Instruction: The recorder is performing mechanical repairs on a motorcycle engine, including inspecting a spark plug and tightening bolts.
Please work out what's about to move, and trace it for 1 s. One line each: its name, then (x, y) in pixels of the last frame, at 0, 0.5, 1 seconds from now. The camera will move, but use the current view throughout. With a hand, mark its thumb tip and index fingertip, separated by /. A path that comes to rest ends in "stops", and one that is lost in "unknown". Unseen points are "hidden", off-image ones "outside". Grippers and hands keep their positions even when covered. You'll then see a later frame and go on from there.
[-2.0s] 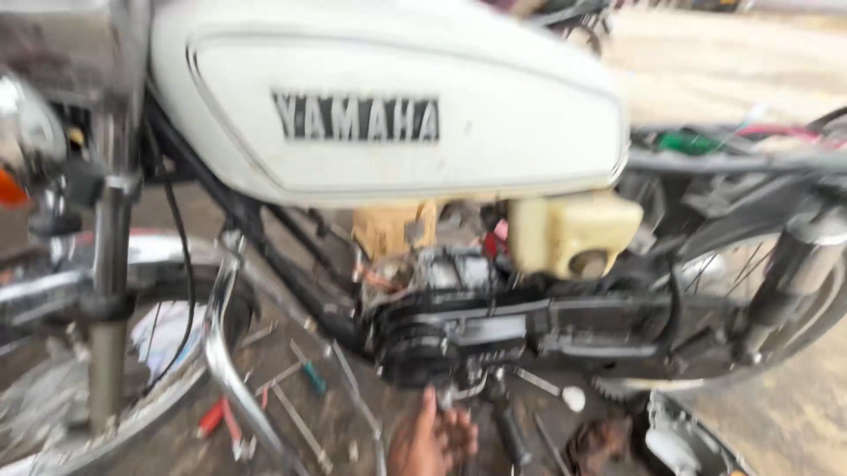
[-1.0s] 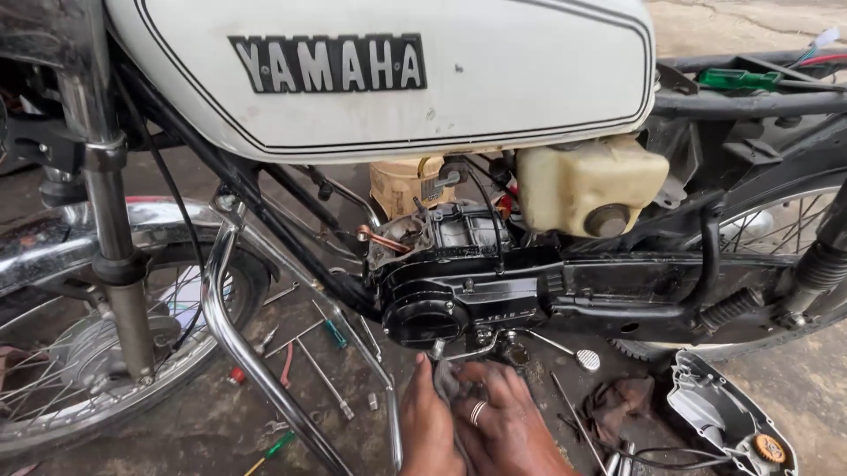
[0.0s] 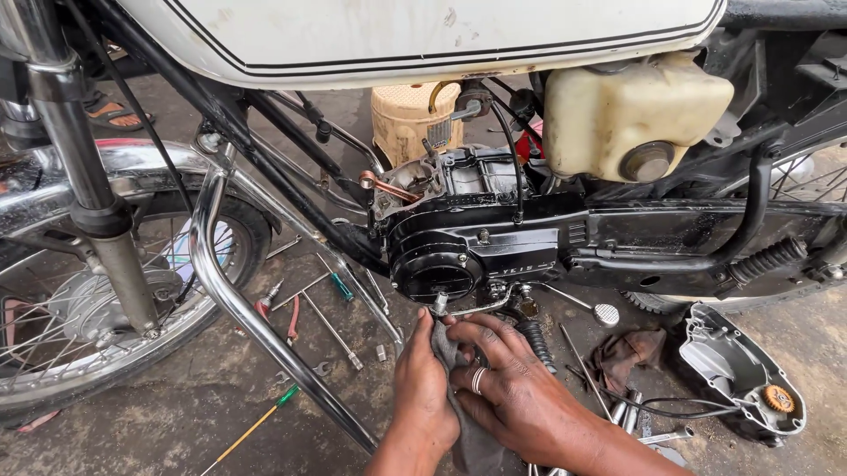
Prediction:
metal plug with coil spring: (441, 304) (499, 329) (504, 326)
gray cloth rag: (466, 403) (506, 417) (515, 413)
left hand: (418, 311)/(452, 320) (472, 323)/(503, 351) (479, 321)/(513, 350)
right hand: (462, 408)/(461, 387) (529, 328)/(525, 308) (524, 333)/(513, 312)

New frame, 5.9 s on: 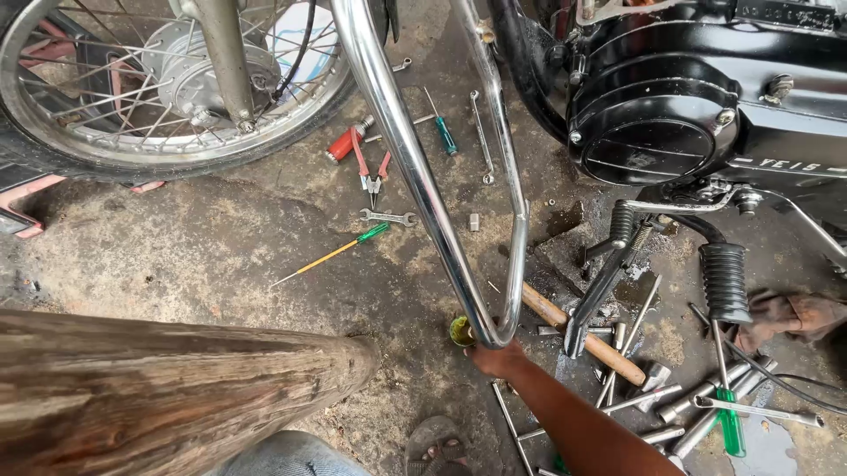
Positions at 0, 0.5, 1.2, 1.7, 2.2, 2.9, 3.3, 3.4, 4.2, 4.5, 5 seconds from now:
metal plug with coil spring: hidden hidden outside outside (511, 423) (530, 393) (532, 412) (533, 418) (541, 430) (530, 415) (525, 423)
right hand: (465, 347)/(472, 331) (467, 346)/(477, 325) outside outside outside outside/(578, 403) outside/(633, 400) outside/(607, 388) outside/(601, 413) outside outside/(559, 420)

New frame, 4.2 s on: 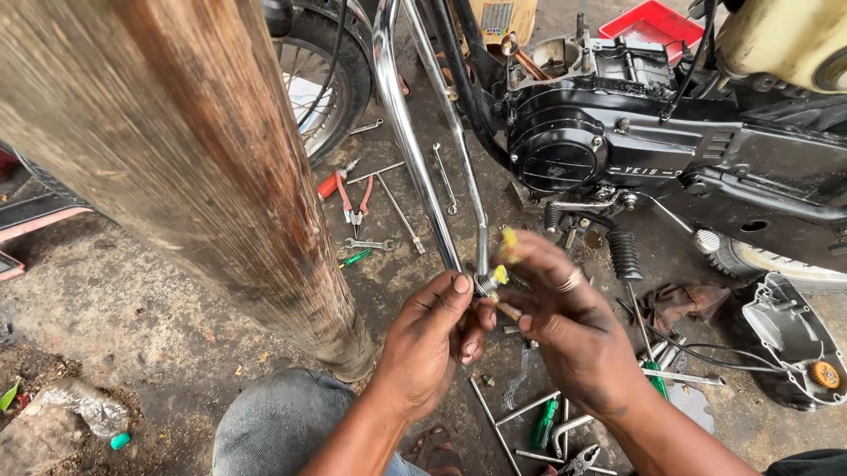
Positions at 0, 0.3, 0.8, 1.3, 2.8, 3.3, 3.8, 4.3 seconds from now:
metal plug with coil spring: (487, 282) (482, 280) (479, 280) (467, 278) (431, 240) (425, 237) (428, 231) (431, 228)
left hand: (458, 282)/(479, 299) (452, 277)/(479, 300) (447, 278)/(478, 296) (435, 278)/(466, 291) (402, 234)/(415, 263) (395, 234)/(410, 262) (398, 228)/(419, 254) (400, 224)/(421, 249)
right hand: (526, 324)/(514, 258) (522, 340)/(500, 285) (504, 358)/(494, 264) (495, 350)/(481, 275) (393, 380)/(391, 361) (406, 373)/(413, 362) (472, 383)/(468, 354) (470, 394)/(462, 357)

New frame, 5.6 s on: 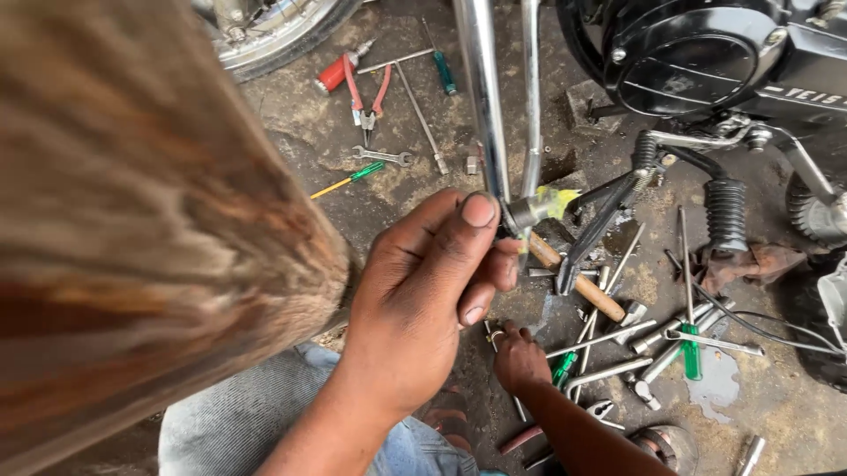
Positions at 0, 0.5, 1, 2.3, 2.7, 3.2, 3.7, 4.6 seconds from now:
metal plug with coil spring: (529, 210) (521, 211) (520, 213) (750, 273) outside outside outside outside
small steel ball: hidden hidden hidden (803, 362) outside outside outside hidden
left hand: (475, 201)/(504, 252) (465, 205)/(499, 257) (467, 204)/(503, 248) (691, 285)/(714, 324) outside outside outside outside/(842, 313)
right hand: (505, 349)/(502, 342) (509, 354)/(507, 346) (509, 371)/(496, 336) (830, 426)/(786, 349) outside outside outside outside

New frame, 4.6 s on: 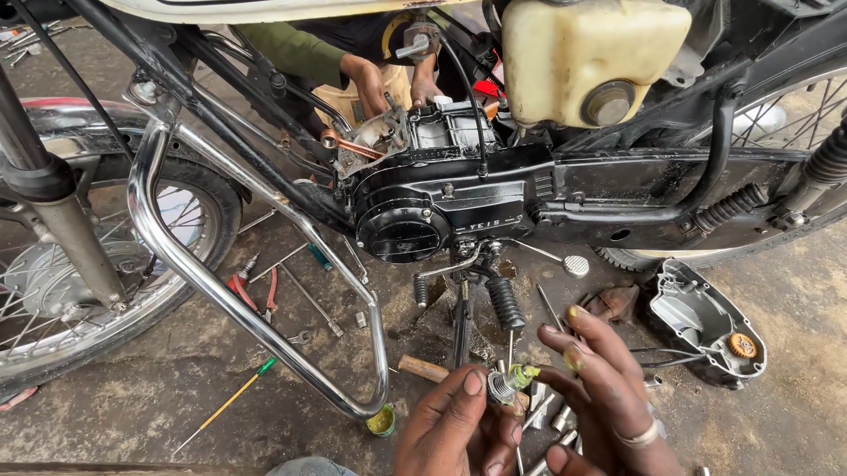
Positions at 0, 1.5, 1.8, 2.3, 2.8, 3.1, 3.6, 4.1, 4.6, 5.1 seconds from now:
metal plug with coil spring: (507, 383) (473, 313) (472, 308) (465, 309) (470, 336) (462, 347) (452, 337) (438, 323) (451, 336) (452, 336)
left hand: (468, 373)/(491, 373) (453, 336)/(466, 340) (457, 333)/(466, 333) (452, 332)/(457, 324) (457, 360)/(456, 346) (457, 363)/(458, 348) (427, 353)/(444, 349) (414, 347)/(430, 350) (423, 349)/(442, 360) (419, 347)/(451, 354)
right hand: (551, 435)/(576, 363) (459, 438)/(502, 298) (440, 441)/(495, 293) (446, 456)/(484, 300) (468, 432)/(480, 311) (464, 469)/(471, 346) (564, 371)/(465, 329) outside/(452, 341) (429, 473)/(479, 309) outside/(472, 330)

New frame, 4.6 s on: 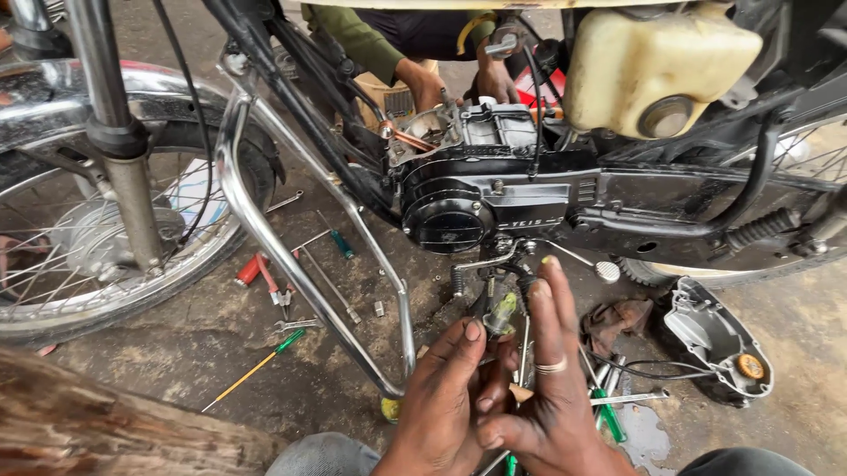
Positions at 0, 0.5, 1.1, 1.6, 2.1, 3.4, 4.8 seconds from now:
metal plug with coil spring: (499, 316) (499, 317) (508, 329) (498, 312) (516, 331) (614, 219) hidden
left hand: (472, 326)/(488, 339) (467, 325)/(496, 334) (472, 328)/(505, 330) (480, 328)/(485, 328) (487, 338)/(501, 350) (529, 365)/(521, 371) (527, 367)/(519, 371)
right hand: (485, 440)/(537, 290) (488, 451)/(524, 311) (640, 363)/(510, 310) (511, 424)/(522, 328) (536, 366)/(534, 327) (619, 238)/(623, 227) (569, 159)/(582, 155)

